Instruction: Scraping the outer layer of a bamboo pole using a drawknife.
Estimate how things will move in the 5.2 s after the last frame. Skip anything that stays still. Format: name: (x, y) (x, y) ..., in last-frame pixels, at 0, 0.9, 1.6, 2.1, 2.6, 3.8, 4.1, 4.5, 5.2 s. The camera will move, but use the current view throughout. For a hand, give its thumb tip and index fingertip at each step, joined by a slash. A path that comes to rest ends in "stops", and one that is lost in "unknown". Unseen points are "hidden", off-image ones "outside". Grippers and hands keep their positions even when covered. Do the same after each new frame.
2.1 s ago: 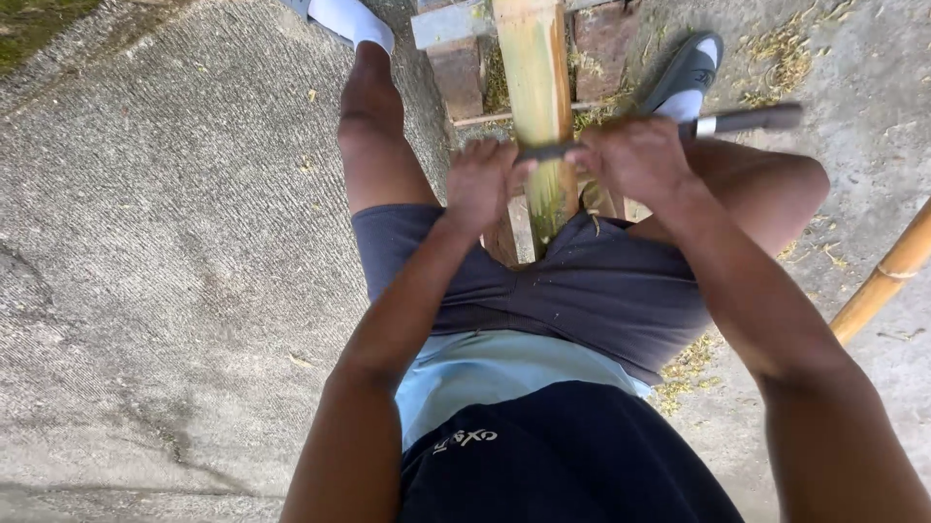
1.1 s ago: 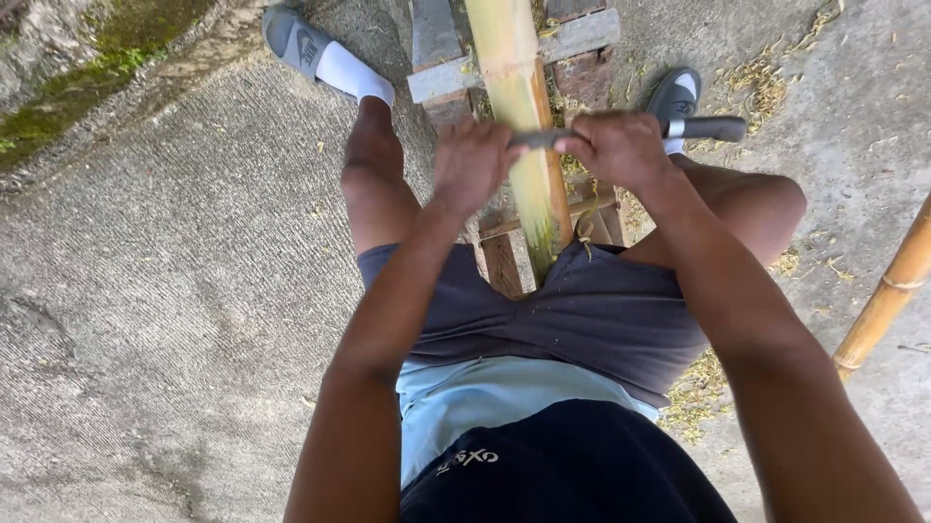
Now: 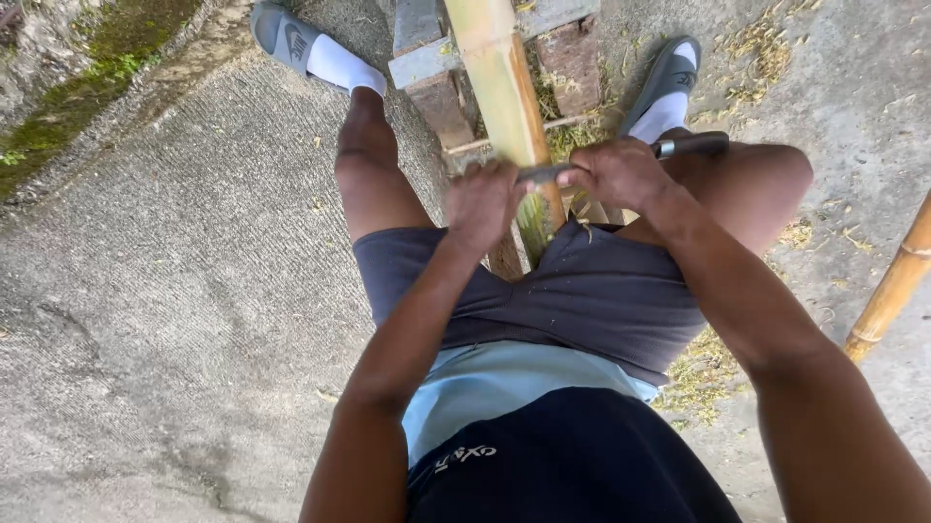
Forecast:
long knife with dark handle: (579, 170) (565, 124) (577, 167) (570, 112) (570, 149) (590, 75) (581, 35) (532, 27) (546, 50)
thick, partly scraped bamboo pole: (508, 105) (508, 105) (508, 105) (508, 105) (508, 105) (499, 64) (486, 56) (507, 55) (503, 38)
left hand: (533, 189)/(507, 190) (511, 143)/(491, 147) (525, 191)/(498, 193) (521, 131)/(495, 127) (523, 170)/(499, 171) (557, 122)/(485, 109) (548, 146)/(502, 141) (543, 180)/(534, 150) (543, 176)/(541, 165)
right hand: (559, 182)/(581, 177) (540, 134)/(569, 135) (551, 177)/(574, 178) (545, 126)/(573, 121) (547, 160)/(574, 157) (587, 80)/(610, 86) (573, 38)/(599, 51) (515, 35)/(542, 33) (521, 58)/(546, 58)

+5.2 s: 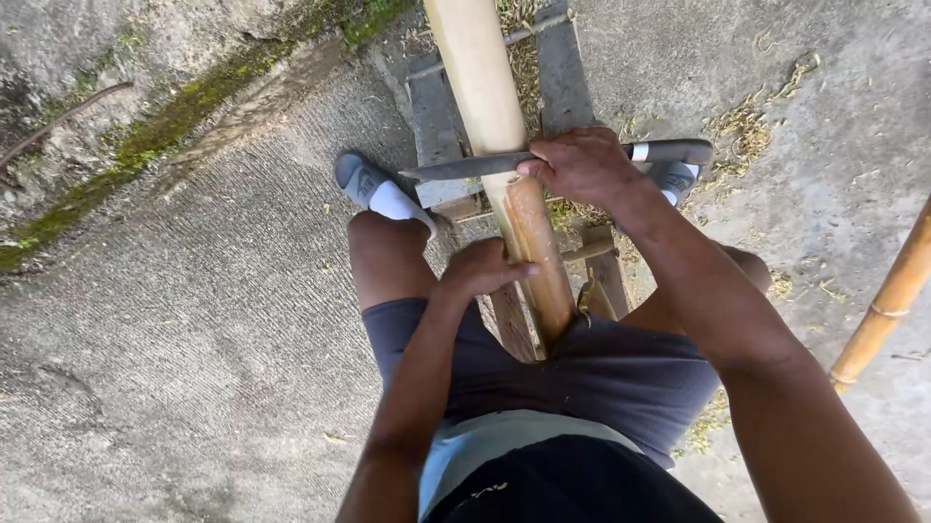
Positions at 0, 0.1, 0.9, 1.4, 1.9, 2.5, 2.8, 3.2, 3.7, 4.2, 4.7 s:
long knife with dark handle: (541, 160) (541, 153) (556, 136) (570, 139) (571, 128) (544, 90) (547, 106) (549, 86) (563, 138) (557, 107) (574, 140)
thick, partly scraped bamboo pole: (500, 148) (525, 128) stops
left hand: (541, 271)/(538, 256) (521, 239)/(510, 230) (493, 151)/(468, 155) (508, 156)/(482, 158) (516, 139)/(479, 145) outside/(481, 26) outside/(492, 44) outside/(492, 42) (517, 29)/(497, 78) (517, 1)/(493, 52) (536, 19)/(504, 64)
right hand: (519, 169)/(541, 164) (519, 163)/(542, 160) (569, 105)/(605, 117) (579, 136)/(610, 138) (575, 132)/(622, 134) (572, 114)/(598, 129) (573, 130)/(600, 144) (574, 126)/(598, 138) (585, 155)/(614, 170) (586, 128)/(611, 139) (597, 147)/(622, 158)

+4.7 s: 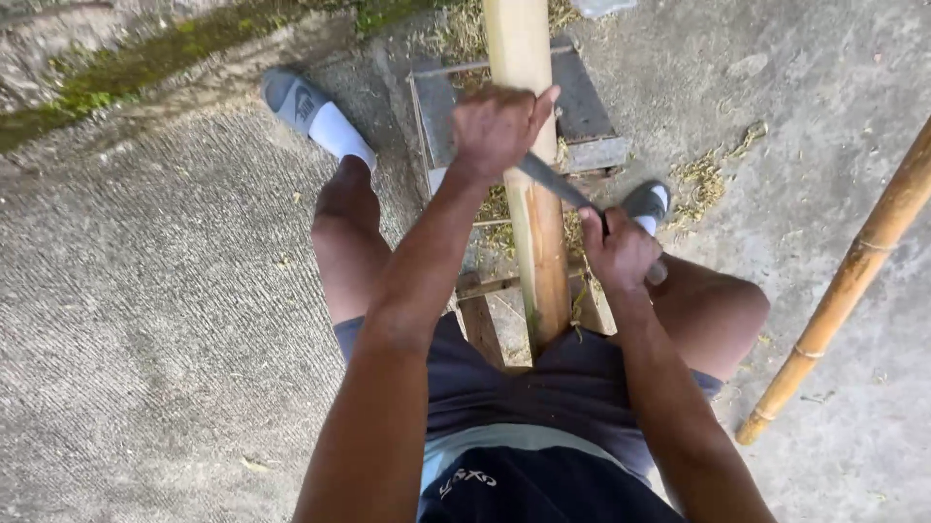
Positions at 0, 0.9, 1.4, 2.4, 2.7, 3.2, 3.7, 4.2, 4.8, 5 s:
long knife with dark handle: (564, 192) (558, 158) (565, 186) (559, 172) (566, 152) (572, 192) (571, 184) (562, 162) (565, 166) (571, 163)
left hand: (549, 80)/(511, 112) (541, 68)/(514, 95) (544, 84)/(513, 106) (541, 66)/(522, 84) (548, 73)/(515, 110) (543, 82)/(518, 116) (557, 86)/(525, 118) (534, 58)/(507, 97) (562, 75)/(521, 104) (564, 55)/(530, 86)
right hand: (583, 202)/(601, 214) (582, 185)/(604, 203) (586, 199)/(607, 214) (587, 189)/(612, 208) (591, 190)/(611, 208) (594, 206)/(619, 223) (598, 204)/(622, 229) (585, 181)/(610, 200) (590, 193)/(607, 212) (590, 185)/(607, 203)

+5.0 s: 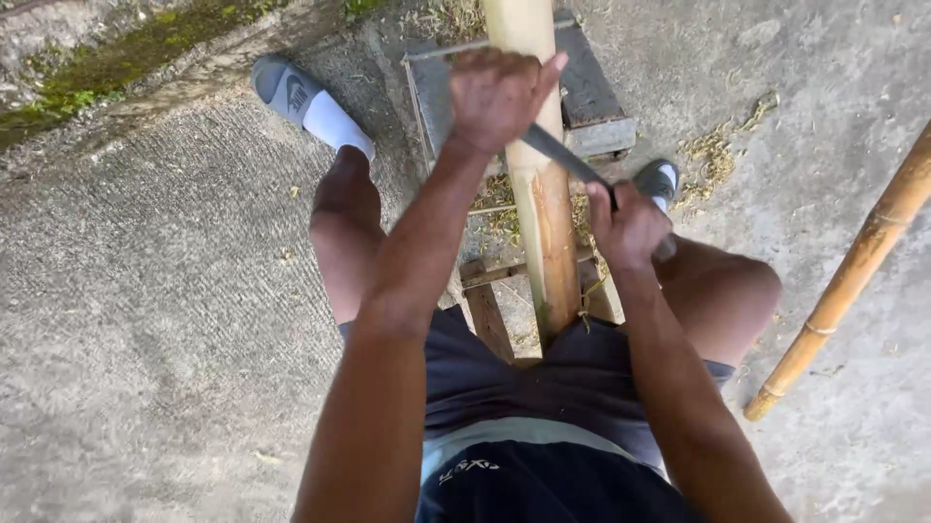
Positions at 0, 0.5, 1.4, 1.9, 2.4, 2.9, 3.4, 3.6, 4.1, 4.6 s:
long knife with dark handle: (567, 160) (562, 161) (562, 178) (557, 149) (560, 181) (559, 161) (561, 200) (557, 159) (559, 146) (557, 164)
left hand: (556, 48)/(521, 81) (567, 52)/(528, 85) (569, 88)/(524, 112) (543, 49)/(511, 84) (546, 81)/(511, 115) (548, 66)/(514, 99) (552, 94)/(517, 122) (543, 51)/(503, 80) (556, 29)/(522, 56) (567, 48)/(524, 80)
right hand: (587, 181)/(606, 198) (585, 187)/(604, 212) (579, 212)/(598, 223) (582, 179)/(601, 194) (580, 202)/(605, 214) (586, 186)/(609, 206) (588, 232)/(606, 235) (584, 195)/(600, 211) (587, 191)/(592, 203) (586, 199)/(591, 219)

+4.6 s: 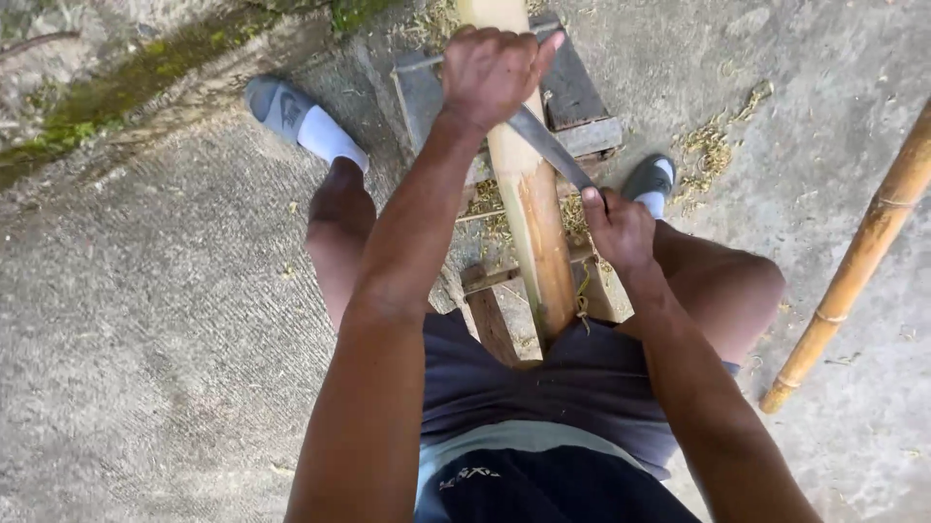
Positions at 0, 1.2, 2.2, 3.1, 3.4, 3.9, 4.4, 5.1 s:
long knife with dark handle: (556, 155) (558, 172) (552, 151) (554, 182) (540, 118) (537, 123) (548, 130) (546, 157)
left hand: (558, 37)/(517, 73) (569, 48)/(518, 78) (543, 38)/(503, 78) (519, 77)/(489, 115) outside/(470, 16) (484, 6)/(464, 32) (499, 16)/(476, 63) (521, 47)/(487, 89)
right hand: (587, 189)/(595, 210) (582, 200)/(590, 216) (582, 186)/(598, 200) (589, 204)/(607, 209) (571, 142)/(595, 157) (577, 143)/(601, 156) (586, 154)/(605, 171) (580, 186)/(596, 201)

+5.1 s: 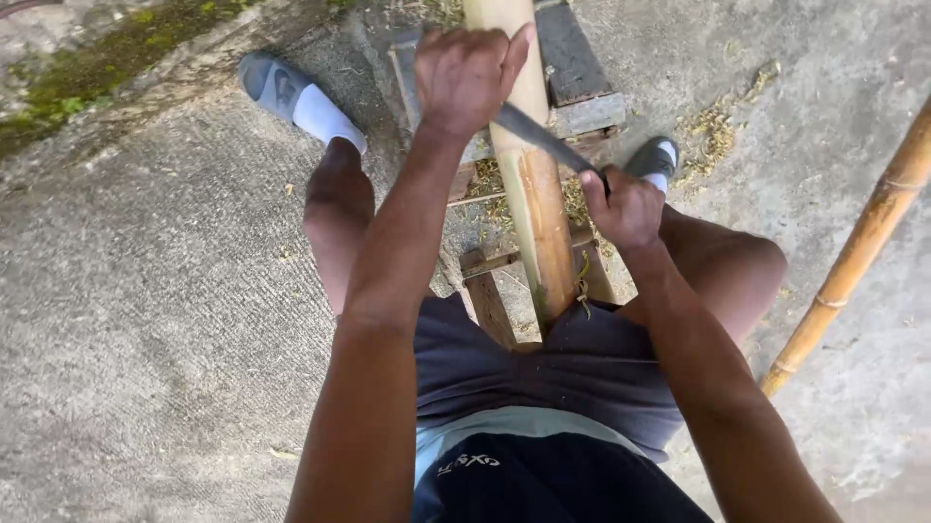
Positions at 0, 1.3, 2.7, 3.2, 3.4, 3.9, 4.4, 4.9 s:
long knife with dark handle: (550, 144) (552, 147) (551, 111) (555, 120) (555, 130) (565, 121) (557, 126) (559, 134)
left hand: (526, 29)/(492, 73) (524, 43)/(495, 74) outside outside/(498, 40) (545, 13)/(500, 51) outside/(531, 28) (568, 22)/(531, 45) (563, 20)/(519, 51)
right hand: (583, 174)/(599, 190) (592, 179)/(605, 202) (575, 150)/(591, 162) (584, 158)/(592, 173) (579, 161)/(587, 177) (586, 156)/(590, 174) (581, 157)/(579, 173) (581, 175)/(586, 186)

